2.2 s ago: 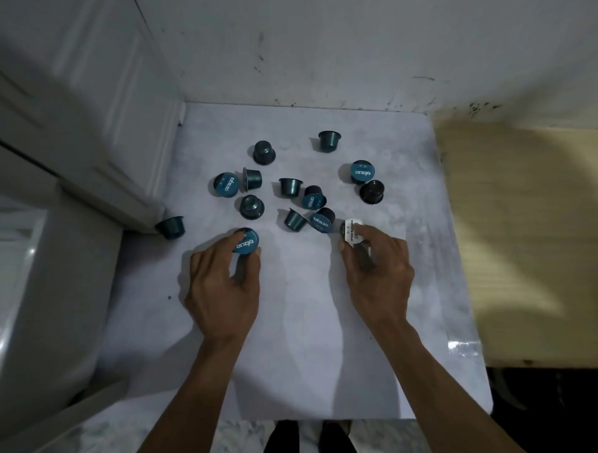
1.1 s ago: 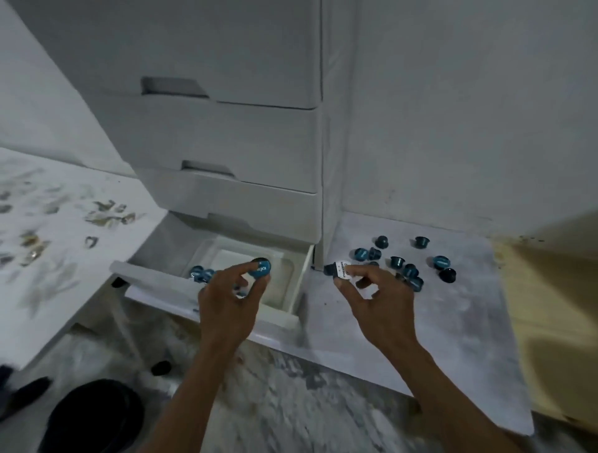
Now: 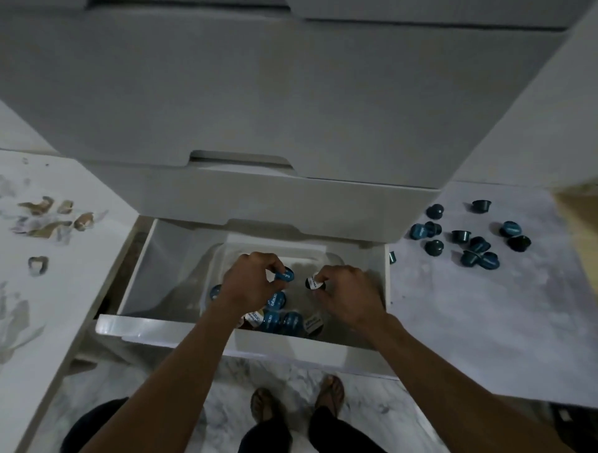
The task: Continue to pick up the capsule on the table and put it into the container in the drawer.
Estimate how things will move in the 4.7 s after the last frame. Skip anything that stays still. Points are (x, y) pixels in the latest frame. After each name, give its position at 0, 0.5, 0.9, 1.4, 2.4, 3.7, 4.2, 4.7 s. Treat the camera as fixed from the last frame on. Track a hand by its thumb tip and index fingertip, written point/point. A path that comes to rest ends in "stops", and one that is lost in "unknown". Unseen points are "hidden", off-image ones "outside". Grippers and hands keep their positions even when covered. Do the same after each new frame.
teal-lidded coffee capsule: (285, 275) (293, 279) (292, 287) (295, 299) stops
white-lidded coffee capsule: (314, 282) (310, 285) (317, 287) (314, 297) stops
teal-lidded coffee capsule: (434, 248) (434, 248) (434, 248) (434, 248) (434, 248) (434, 248) (429, 252) (430, 273)
left hand: (286, 281)/(285, 273) (293, 290)/(290, 280) (294, 289)/(292, 282) (297, 296)/(295, 289) (287, 288)/(282, 268) (417, 256)/(400, 249) (408, 260)/(399, 257) (410, 270)/(398, 261)
right hand: (315, 284)/(314, 278) (311, 287)/(312, 287) (312, 291)/(313, 283) (314, 292)/(312, 288) (316, 288)/(327, 258) (457, 250)/(448, 232) (440, 251)/(430, 236) (432, 275)/(431, 266)

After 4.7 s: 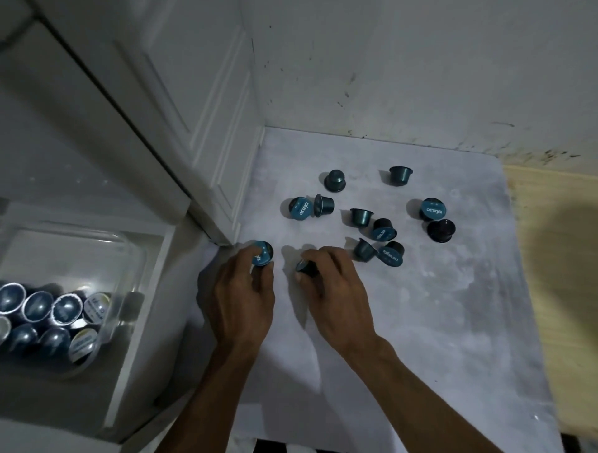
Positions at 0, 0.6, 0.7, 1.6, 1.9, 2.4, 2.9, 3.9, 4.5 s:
teal-lidded coffee capsule: (262, 253) (267, 259) (274, 261) outside outside outside outside outside outside
teal-lidded coffee capsule: (306, 268) (317, 265) (326, 259) outside outside (5, 255) (7, 263) stops
left hand: (271, 264)/(256, 250) (275, 269)/(262, 260) (283, 274)/(269, 262) outside outside outside outside outside outside
right hand: (302, 273)/(306, 259) (316, 283)/(329, 265) (324, 279)/(337, 263) outside outside outside outside outside outside

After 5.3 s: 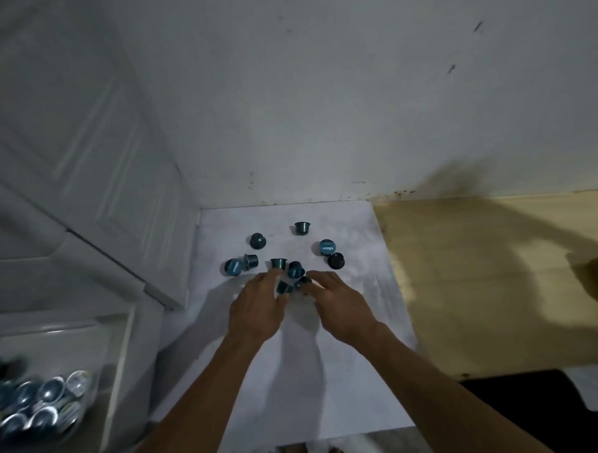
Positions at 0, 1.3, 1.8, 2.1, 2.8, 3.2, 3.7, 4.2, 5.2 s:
white-lidded coffee capsule: (283, 288) (281, 294) (266, 321) (99, 398) outside outside (17, 355) (10, 366) (7, 371)
teal-lidded coffee capsule: (303, 284) (314, 286) (319, 298) (227, 346) outside (32, 351) (51, 351) (45, 363) (38, 367)
left hand: (286, 292)/(279, 270) (289, 303)/(279, 291) (275, 337)/(265, 325) (94, 440)/(69, 427) outside outside (1, 369)/(5, 353) outside outside
right hand: (321, 305)/(301, 284) (316, 296)/(320, 286) (318, 315)/(323, 298) (216, 390)/(222, 356) outside (13, 371)/(15, 353) (36, 367)/(39, 350) (33, 368)/(37, 357) outside

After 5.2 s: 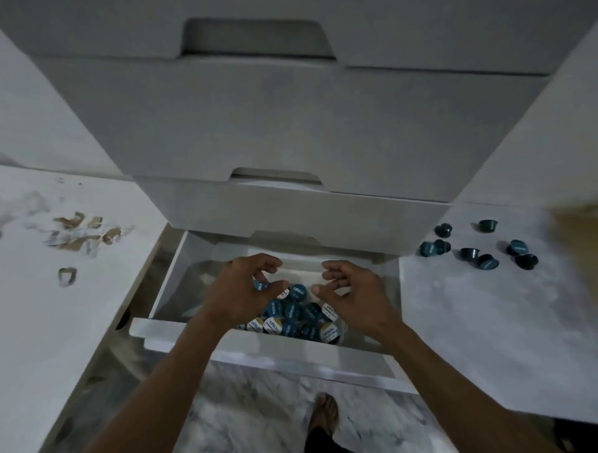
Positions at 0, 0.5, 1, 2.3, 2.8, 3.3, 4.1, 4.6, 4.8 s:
teal-lidded coffee capsule: (487, 262) (487, 262) (487, 262) (499, 263) (499, 263) (507, 258) (316, 323) (299, 282) (305, 276)
teal-lidded coffee capsule: (526, 262) (526, 262) (526, 262) (540, 269) (542, 275) (551, 265) (418, 309) (337, 278) (332, 278)
left hand: (286, 284)/(281, 263) (477, 349)/(465, 318) outside/(587, 270) (497, 255)/(492, 255) (511, 271)/(498, 258) (518, 266)/(505, 254) (323, 342)/(317, 322) (301, 292)/(298, 278) (306, 283)/(306, 272)
right hand: (314, 288)/(322, 265) (522, 352)/(527, 322) outside (541, 274)/(543, 255) (539, 280)/(552, 270) (555, 275)/(560, 264) (421, 331)/(428, 312) (333, 284)/(337, 278) (332, 283)/(333, 276)

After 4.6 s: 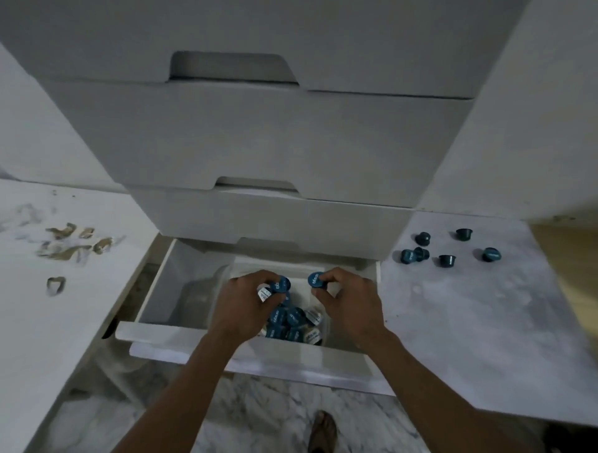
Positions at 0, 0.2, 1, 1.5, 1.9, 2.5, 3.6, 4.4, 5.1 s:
teal-lidded coffee capsule: (280, 285) (288, 280) (295, 289) (297, 293) (298, 298) stops
teal-lidded coffee capsule: (317, 280) (314, 282) (310, 289) (313, 292) (312, 300) stops
left hand: (282, 294)/(279, 281) (289, 287)/(289, 276) (299, 296)/(297, 289) (294, 292)/(297, 289) (298, 294)/(301, 288) (292, 284)/(286, 271) (533, 274)/(518, 262) (463, 259)/(449, 253) (462, 265)/(453, 257)
right hand: (312, 286)/(316, 280) (314, 286)/(314, 280) (313, 292)/(312, 285) (320, 290)/(312, 284) (321, 298)/(313, 294) (310, 284)/(314, 268) outside/(597, 260) (490, 261)/(491, 251) (480, 262)/(493, 252)

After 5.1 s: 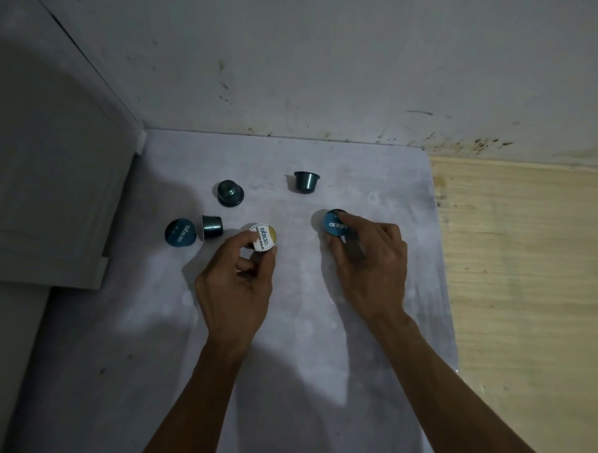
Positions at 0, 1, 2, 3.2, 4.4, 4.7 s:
white-lidded coffee capsule: (263, 237) hidden outside outside outside outside
teal-lidded coffee capsule: (335, 222) hidden outside outside outside outside

